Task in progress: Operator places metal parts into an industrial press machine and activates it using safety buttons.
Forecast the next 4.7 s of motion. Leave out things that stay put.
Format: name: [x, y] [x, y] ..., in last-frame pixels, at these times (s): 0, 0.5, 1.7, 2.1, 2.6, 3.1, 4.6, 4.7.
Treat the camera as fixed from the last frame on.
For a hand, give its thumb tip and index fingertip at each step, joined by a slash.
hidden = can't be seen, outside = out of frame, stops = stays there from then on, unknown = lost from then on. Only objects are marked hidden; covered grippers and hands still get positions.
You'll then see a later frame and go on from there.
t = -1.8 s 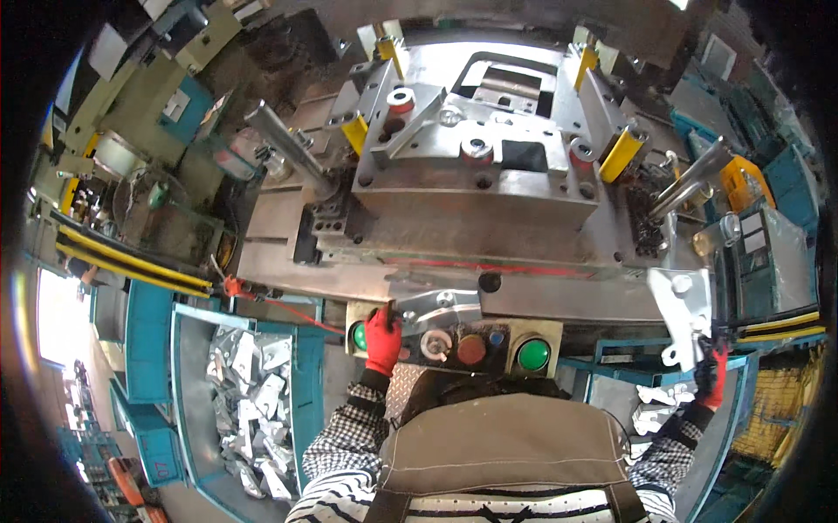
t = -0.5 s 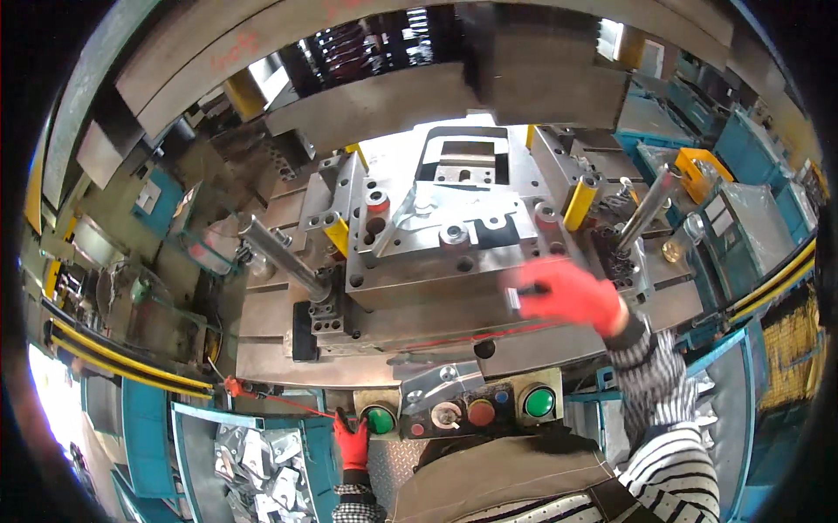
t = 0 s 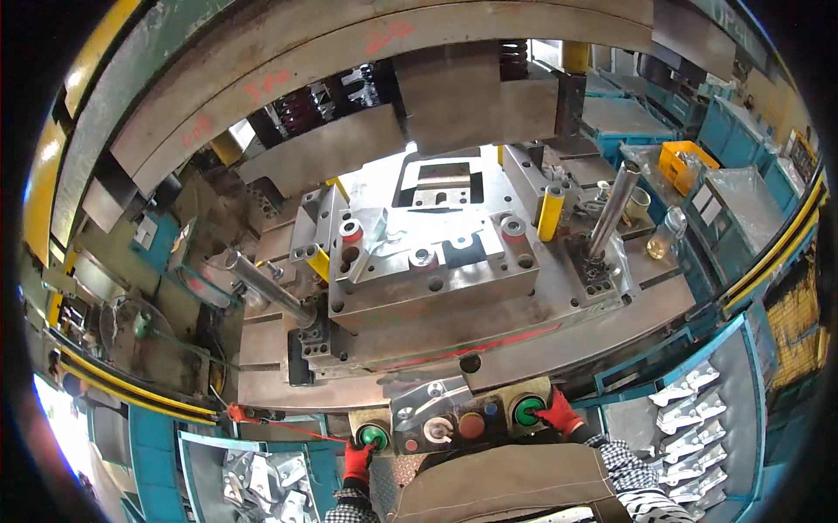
stamped metal bracket: [422, 233] [422, 233] [402, 234] [412, 231] [363, 360] [434, 394] [428, 400] [428, 400]
stamped metal bracket: [625, 272] [625, 272] [625, 272] [625, 272] [625, 272] [630, 264] [419, 233] [419, 233]
black magnetic pickup tool: hidden hidden [342, 244] [369, 216] [300, 376] [392, 411] [342, 447] [343, 445]
black magnetic pickup tool: hidden hidden [554, 396] [620, 379] [621, 285] [650, 280] [445, 202] [446, 217]
left hand: [369, 437]/[356, 428] [369, 439]/[357, 431] [348, 256]/[333, 241] [364, 215]/[349, 199] [302, 382]/[289, 363] [400, 414]/[385, 405] [349, 446]/[326, 438] [351, 444]/[326, 436]
right hand: [526, 413]/[541, 384] [527, 413]/[541, 383] [541, 403]/[547, 385] [609, 374]/[616, 365] [617, 281]/[626, 277] [650, 276]/[655, 267] [448, 228]/[448, 207] [441, 237]/[440, 213]

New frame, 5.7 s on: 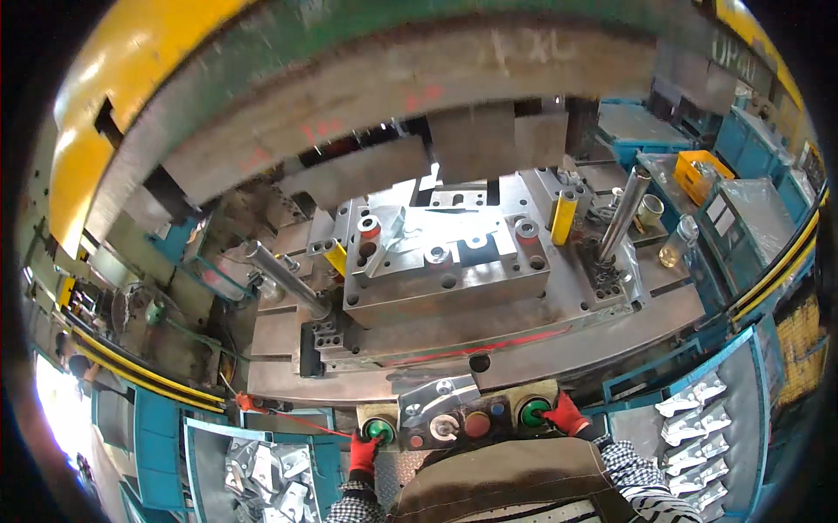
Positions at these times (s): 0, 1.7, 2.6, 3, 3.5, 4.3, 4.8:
stamped metal bracket: [439, 230] [434, 230] [441, 394] stops
stamped metal bracket: [631, 271] [631, 271] [637, 262] [664, 298] [457, 234] [434, 232] [434, 232]
black magnetic pickup tool: hidden [386, 211] [403, 408] [393, 418] [395, 410] [352, 433] hidden
black magnetic pickup tool: hidden [619, 379] [656, 276] [703, 348] [534, 223] [476, 232] hidden
left hand: [380, 432]/[362, 426] [382, 214]/[372, 200] [403, 416]/[394, 401] [402, 418]/[381, 406] [400, 412]/[388, 398] [361, 434]/[335, 422] [376, 435]/[356, 423]
right hand: [536, 414]/[549, 388] [617, 375]/[621, 369] [656, 270]/[661, 263] [698, 345]/[696, 331] [534, 230]/[522, 225] [472, 256]/[471, 222] [531, 414]/[544, 382]

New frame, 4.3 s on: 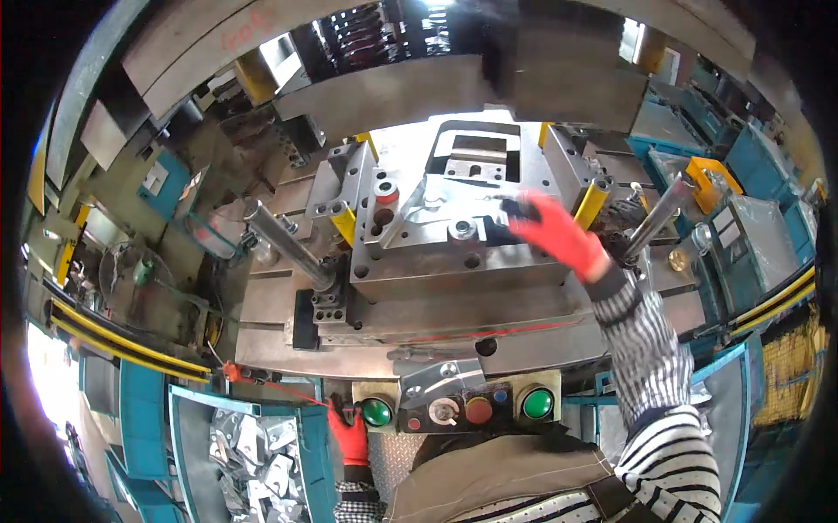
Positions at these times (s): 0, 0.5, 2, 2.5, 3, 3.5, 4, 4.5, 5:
stamped metal bracket: [458, 204] [458, 204] [458, 204] [460, 201] [419, 230] [444, 378] stops
stamped metal bracket: hidden [644, 271] [644, 271] [644, 271] [644, 271] [650, 260] [680, 305] [494, 217] [449, 207]
black magnetic pickup tool: [347, 412] hidden [349, 349] [410, 178] [314, 237] [399, 394] [397, 399] [395, 390] [333, 449]
black magnetic pickup tool: [512, 209] hidden hidden [600, 391] [649, 295] [660, 280] [707, 355] [583, 214] [507, 190]
left hand: [356, 413]/[329, 399] [370, 413]/[349, 398] [356, 355]/[348, 340] [416, 187]/[401, 168] [311, 246]/[307, 214] [395, 399]/[389, 379] [404, 402]/[383, 385] [400, 394]/[387, 376] [344, 432]/[332, 422]
right hand: [506, 235]/[507, 197] [533, 403]/[548, 371] [537, 397]/[547, 370] [595, 388]/[604, 380] [644, 298]/[656, 289] [656, 272]/[660, 273] [701, 357]/[703, 341] [580, 219]/[564, 207] [523, 190]/[512, 185]

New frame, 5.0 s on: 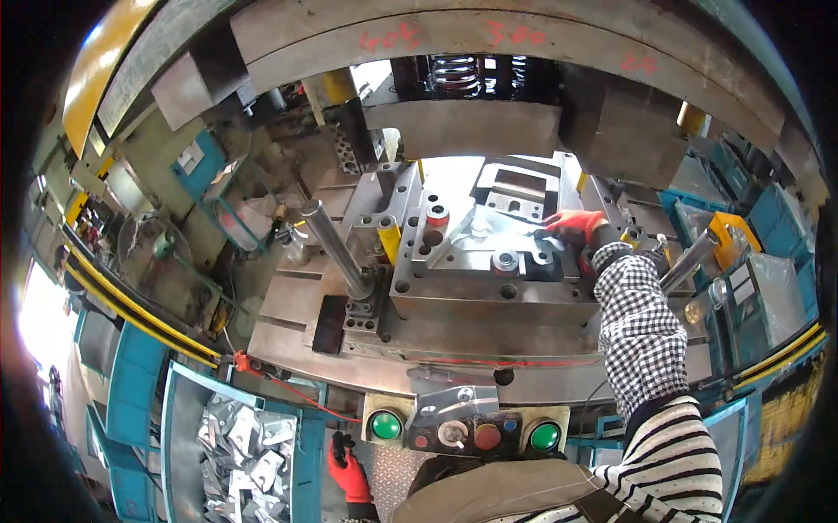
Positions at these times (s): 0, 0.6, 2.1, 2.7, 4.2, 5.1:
stamped metal bracket: [498, 235] [510, 232] hidden [497, 229] [460, 396] [464, 400]
stamped metal bracket: hidden hidden [669, 327] [669, 327] [698, 355] [527, 227]
black magnetic pickup tool: [340, 448] hidden hidden [464, 208] [415, 415] [380, 422]
black magnetic pickup tool: [554, 228] [586, 419] hidden [578, 428] [713, 409] [587, 220]
left hand: [355, 435]/[344, 423] [378, 416]/[359, 399] [384, 421]/[370, 406] [465, 212]/[453, 189] [420, 414]/[403, 400] [381, 429]/[367, 414]
right hand: [569, 230]/[559, 223] [567, 432]/[576, 411] [541, 436]/[565, 415] [570, 430]/[578, 418] [713, 401]/[712, 391] [571, 219]/[559, 216]

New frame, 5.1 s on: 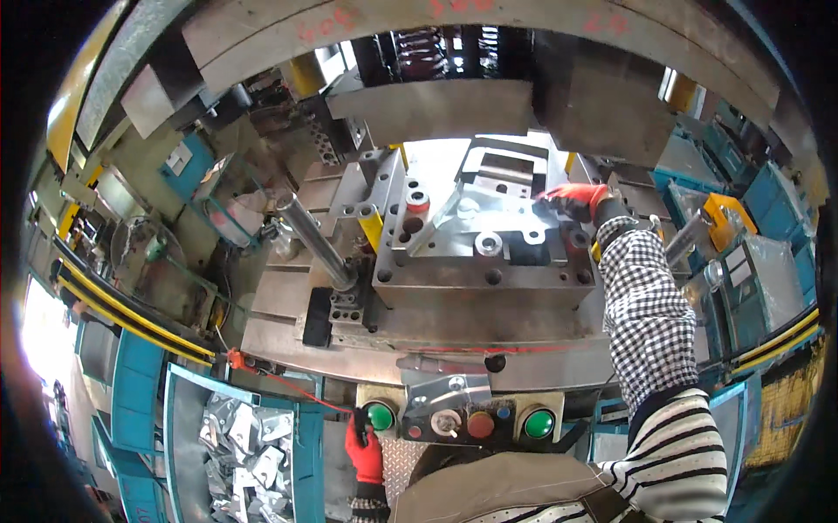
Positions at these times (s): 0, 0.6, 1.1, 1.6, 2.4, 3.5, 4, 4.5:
stamped metal bracket: [487, 218] [474, 227] [474, 227] [474, 227] [474, 227] [459, 228] [444, 404] [440, 393]
stamped metal bracket: hidden hidden [646, 298] [646, 298] [646, 298] [646, 298] [644, 291] [675, 328]
black magnetic pickup tool: [361, 425] [339, 428] hidden hidden hidden [362, 219] [399, 416] [396, 412]
black magnetic pickup tool: [547, 207] [548, 368] hidden hidden hidden [651, 329] [654, 310] [702, 381]
left hand: [364, 432]/[348, 418] [355, 427]/[326, 412] [368, 425]/[351, 409] [366, 427]/[344, 412] [350, 415]/[338, 405] [359, 225]/[361, 198] [402, 417]/[397, 400] [396, 416]/[379, 398]
right hand: [532, 207]/[520, 205] [538, 371]/[533, 347] [531, 421]/[543, 396] [528, 421]/[539, 398] [530, 418]/[534, 396] [646, 327]/[654, 320] [649, 301]/[651, 304] [701, 372]/[700, 364]

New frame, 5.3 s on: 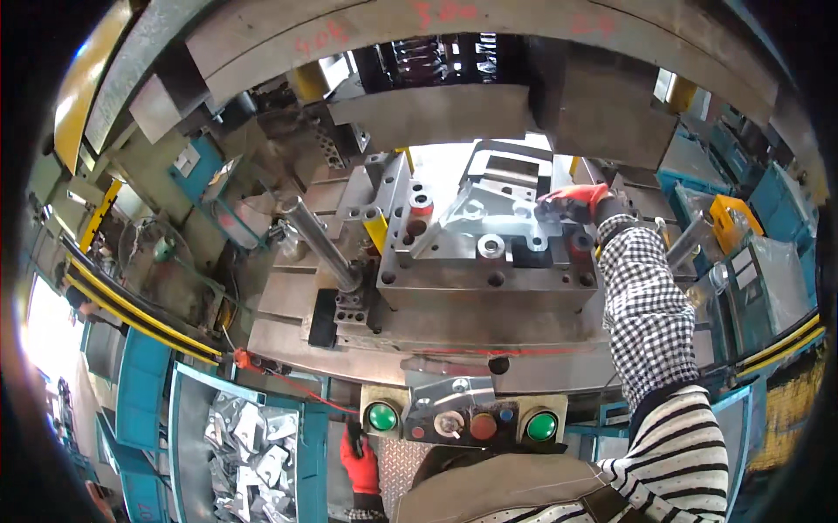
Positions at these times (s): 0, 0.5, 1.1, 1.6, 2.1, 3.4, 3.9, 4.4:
stamped metal bracket: [490, 220] [494, 223] [494, 223] [494, 223] hidden [436, 243] [453, 397] [453, 390]
stamped metal bracket: hidden hidden [669, 306] [669, 306] [669, 306] [669, 306] [674, 303] [684, 370]
black magnetic pickup tool: [355, 435] hidden hidden hidden hidden [340, 247] [401, 405] [408, 408]
black magnetic pickup tool: [550, 209] [541, 281] hidden hidden hidden [660, 331] [680, 318] [717, 400]
left hand: [364, 438]/[348, 422] [375, 414]/[348, 395] [384, 412]/[365, 398] [378, 410]/[360, 396] [378, 414]/[362, 401] [343, 254]/[339, 227] [399, 408]/[397, 389] [414, 412]/[393, 396]
right hand: [541, 204]/[532, 204] [537, 312]/[536, 277] [540, 429]/[570, 405] [538, 425]/[564, 403] [536, 425]/[563, 405] [657, 327]/[661, 325] [677, 309]/[682, 305] [709, 395]/[709, 383]

